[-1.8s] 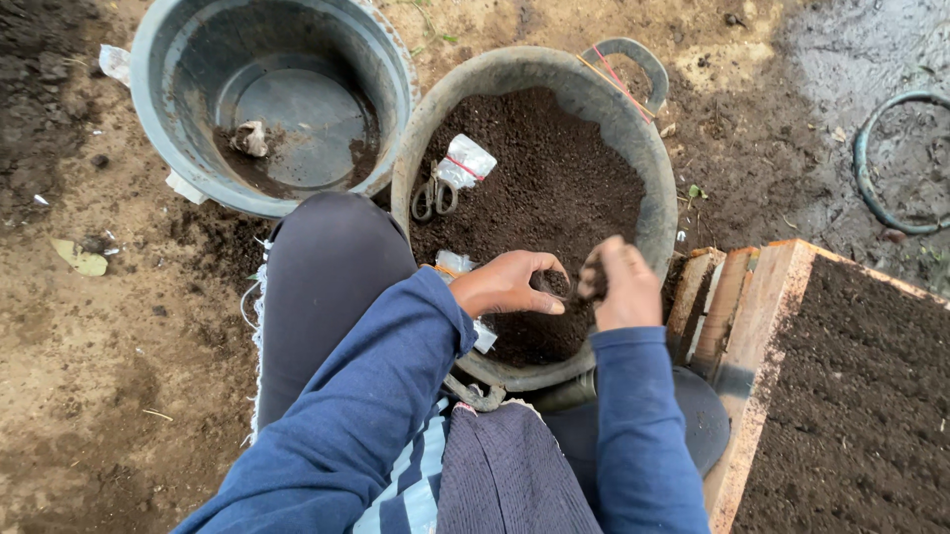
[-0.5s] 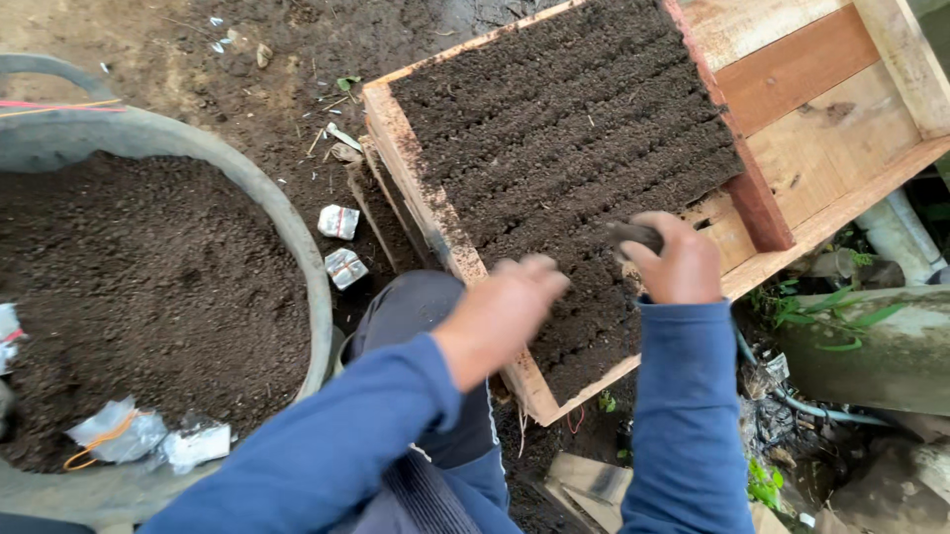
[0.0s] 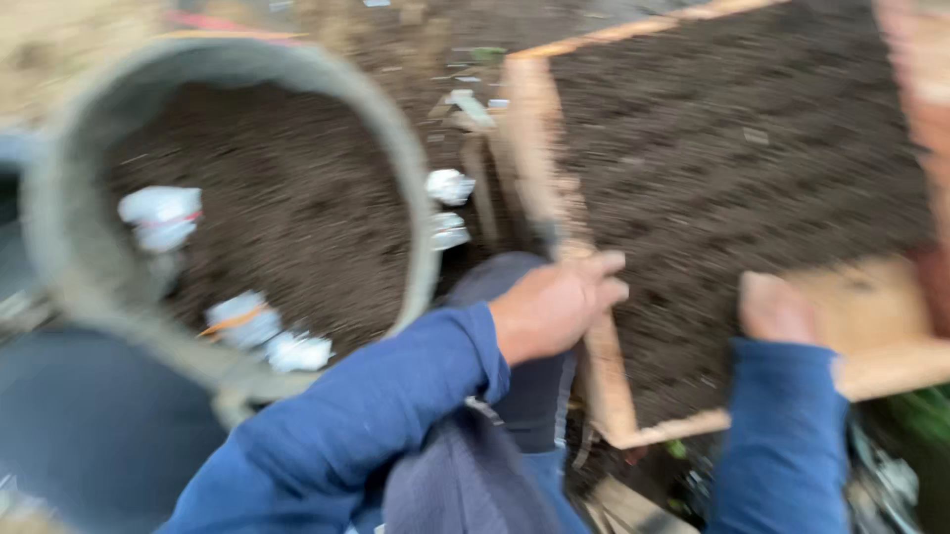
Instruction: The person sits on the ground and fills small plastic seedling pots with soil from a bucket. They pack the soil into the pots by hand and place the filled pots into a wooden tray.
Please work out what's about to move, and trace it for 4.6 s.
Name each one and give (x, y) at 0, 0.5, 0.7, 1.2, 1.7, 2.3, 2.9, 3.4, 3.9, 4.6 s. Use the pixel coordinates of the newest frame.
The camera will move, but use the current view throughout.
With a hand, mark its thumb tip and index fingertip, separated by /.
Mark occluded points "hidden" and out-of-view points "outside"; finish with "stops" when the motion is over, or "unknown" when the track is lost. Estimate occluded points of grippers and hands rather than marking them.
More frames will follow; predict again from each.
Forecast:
small clear plastic seedling pot: hidden hidden hidden (313, 307) (325, 291) (307, 272) (316, 266) (320, 253) (321, 257) (305, 266)
left hand: (602, 326)/(609, 313) (314, 314)/(301, 296) (288, 304)/(289, 287) (304, 287)/(287, 270) (324, 286)/(321, 271) (293, 274)/(296, 283) (296, 271)/(310, 274) (321, 279)/(326, 278) (337, 284)/(332, 266) (360, 286)/(354, 258)

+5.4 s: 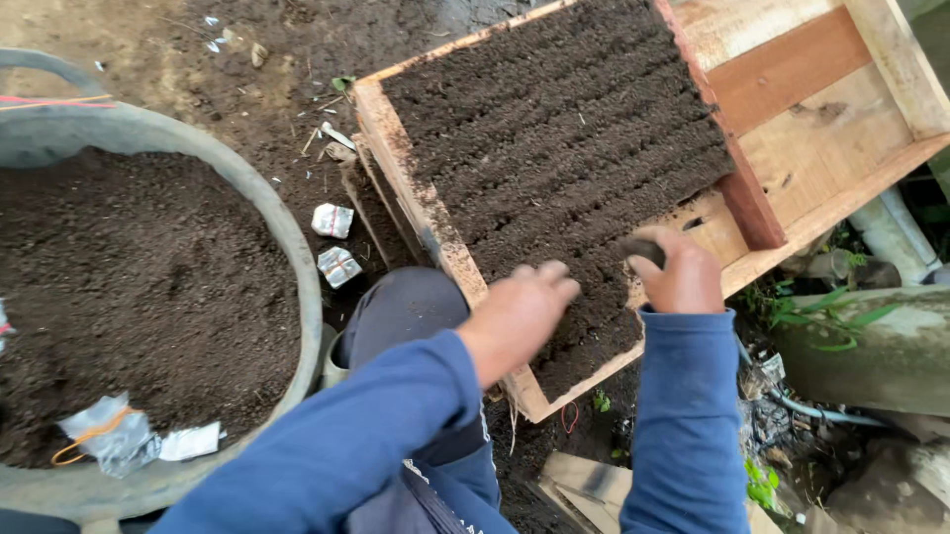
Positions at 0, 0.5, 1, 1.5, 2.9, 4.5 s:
small clear plastic seedling pot: hidden hidden hidden (148, 410) (100, 396) (129, 349)
left hand: (553, 310)/(562, 310) (457, 298)/(460, 281) (146, 392)/(144, 387) (136, 400)/(132, 401) (108, 381)/(106, 412) (130, 349)/(126, 346)
right hand: (625, 268)/(629, 239) (614, 264)/(607, 253) (579, 235)/(575, 211) (135, 416)/(120, 363) (111, 422)/(113, 409) (139, 343)/(146, 313)

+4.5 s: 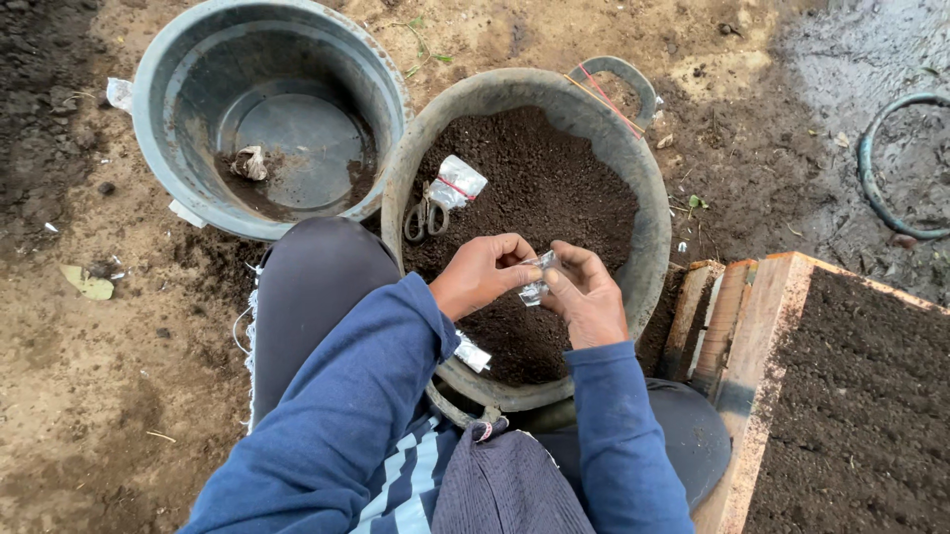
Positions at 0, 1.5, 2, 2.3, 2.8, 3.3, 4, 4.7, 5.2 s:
small clear plastic seedling pot: (536, 277) hidden hidden hidden (545, 280) (544, 280) (560, 293) outside hidden

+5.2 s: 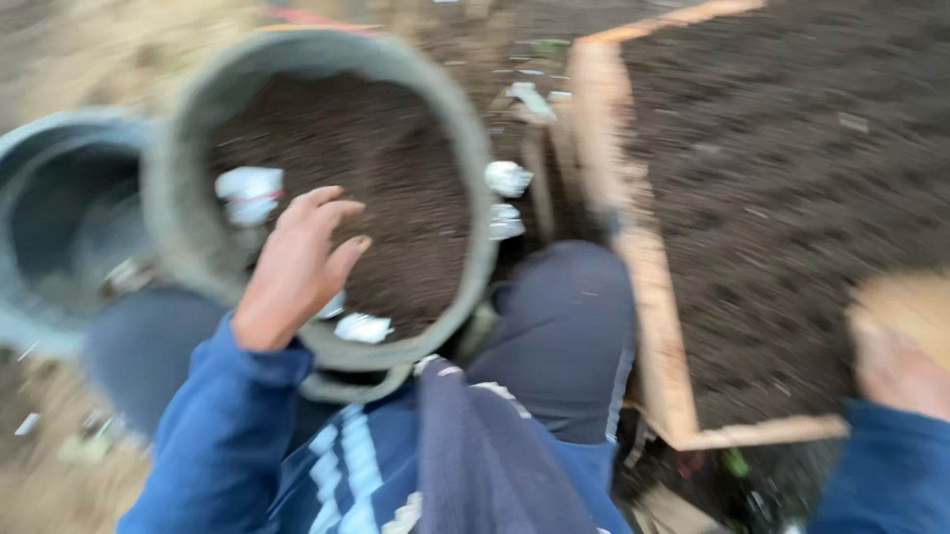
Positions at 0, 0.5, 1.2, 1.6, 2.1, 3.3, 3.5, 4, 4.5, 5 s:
small clear plastic seedling pot: hidden hidden hidden hidden hidden (366, 260) (364, 250) (361, 262) (378, 237) (388, 237)
loose stack of white plastic sleeves: (362, 328) (390, 328) (330, 251) (357, 244) (346, 250) (395, 306) stops
left hand: (364, 254)/(362, 218) (375, 319)/(368, 320) (343, 260)/(337, 256) (347, 232)/(346, 247) (313, 216)/(330, 248) (335, 234)/(352, 240) (354, 252)/(363, 265) (346, 253)/(362, 259) (378, 262)/(384, 267) (381, 259)/(387, 220)
right hand: (870, 309)/(864, 295) (707, 274)/(682, 233) (405, 266)/(403, 255) (376, 235)/(391, 246) (357, 232)/(377, 251) (380, 244)/(384, 237) (376, 266)/(378, 263) (412, 246)/(414, 223) (362, 193)/(357, 205) (424, 253)/(407, 240)

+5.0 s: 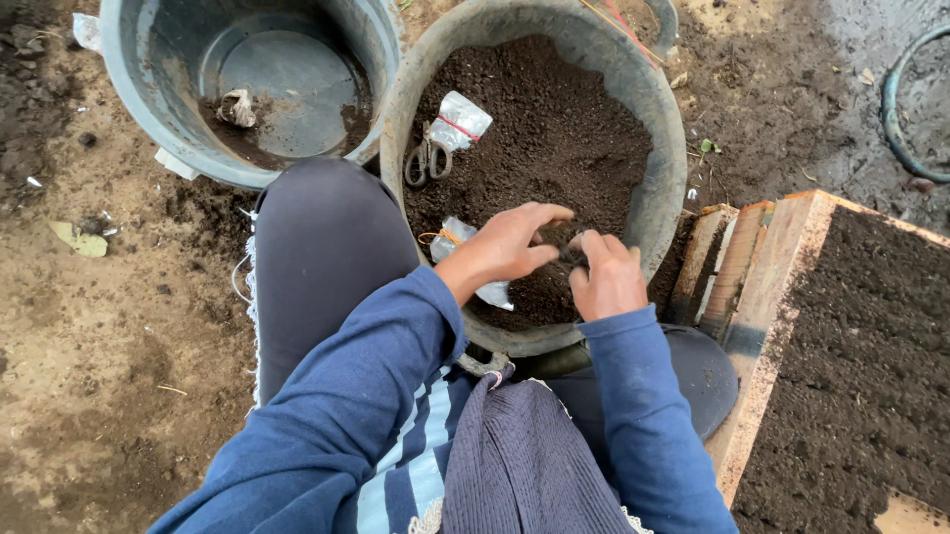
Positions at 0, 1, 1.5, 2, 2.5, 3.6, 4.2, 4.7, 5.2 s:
small clear plastic seedling pot: (561, 243) (560, 248) (596, 262) (570, 260) (475, 130) (495, 121) (501, 120) (511, 143) (592, 232)
scissors: (427, 157) (427, 157) (427, 157) (427, 157) hidden (508, 222) (505, 219) (512, 220) (472, 185)
left hand: (550, 261)/(568, 228) (566, 286)/(564, 263) (513, 270)/(508, 262) (559, 310)/(555, 230) (501, 161)/(487, 142) (524, 149)/(514, 143) (532, 152)/(515, 151) (532, 176)/(528, 152) (568, 251)/(580, 220)
right hand: (582, 275)/(575, 256) (564, 244)/(564, 220) (596, 275)/(594, 246) (572, 277)/(574, 246) (466, 180)/(470, 165) (483, 235)/(511, 193) (481, 224)/(511, 193) (506, 213)/(506, 200) (577, 262)/(589, 222)

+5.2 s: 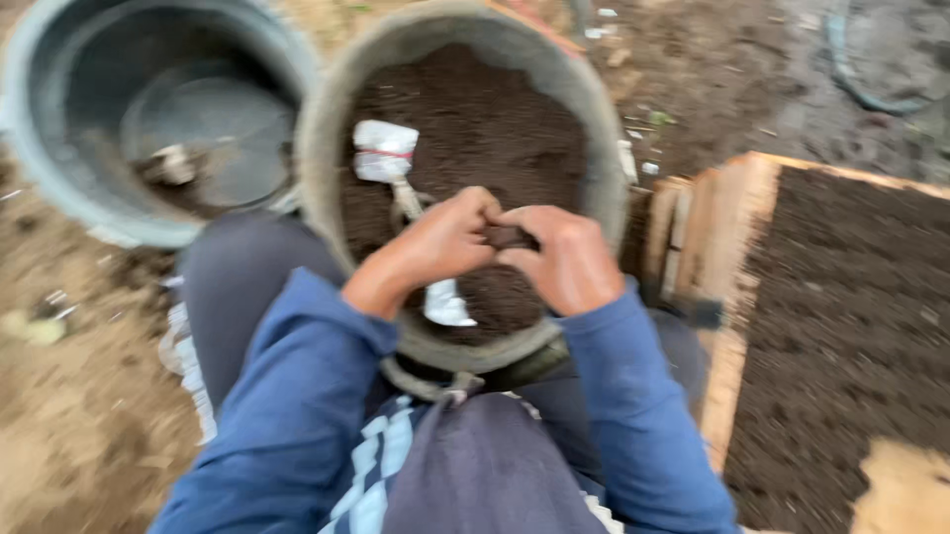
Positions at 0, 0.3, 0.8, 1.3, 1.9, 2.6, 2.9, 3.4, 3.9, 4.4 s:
small clear plastic seedling pot: (509, 237) (732, 321) (868, 439) hidden hidden hidden hidden hidden hidden hidden
small clear plastic seedling pot: hidden hidden hidden hidden (455, 263) (472, 282) (468, 254) (478, 231) (486, 211) (495, 229)
left hand: (491, 261)/(498, 226) (571, 318)/(591, 269) (765, 508)/(822, 493) (461, 276)/(451, 269) (441, 280)/(432, 271) (459, 261)/(460, 267) (460, 257)/(453, 263) (448, 213)/(455, 224) (480, 230)/(473, 245) (476, 225)/(489, 199)
right hand: (498, 272)/(500, 229) (711, 341)/(737, 312) (856, 434)/(873, 425) (839, 390)/(866, 396) (501, 275)/(499, 260) (479, 269)/(483, 257) (462, 283)/(471, 280) (461, 237)/(464, 221) (513, 160)/(494, 174) (514, 255)/(503, 237)

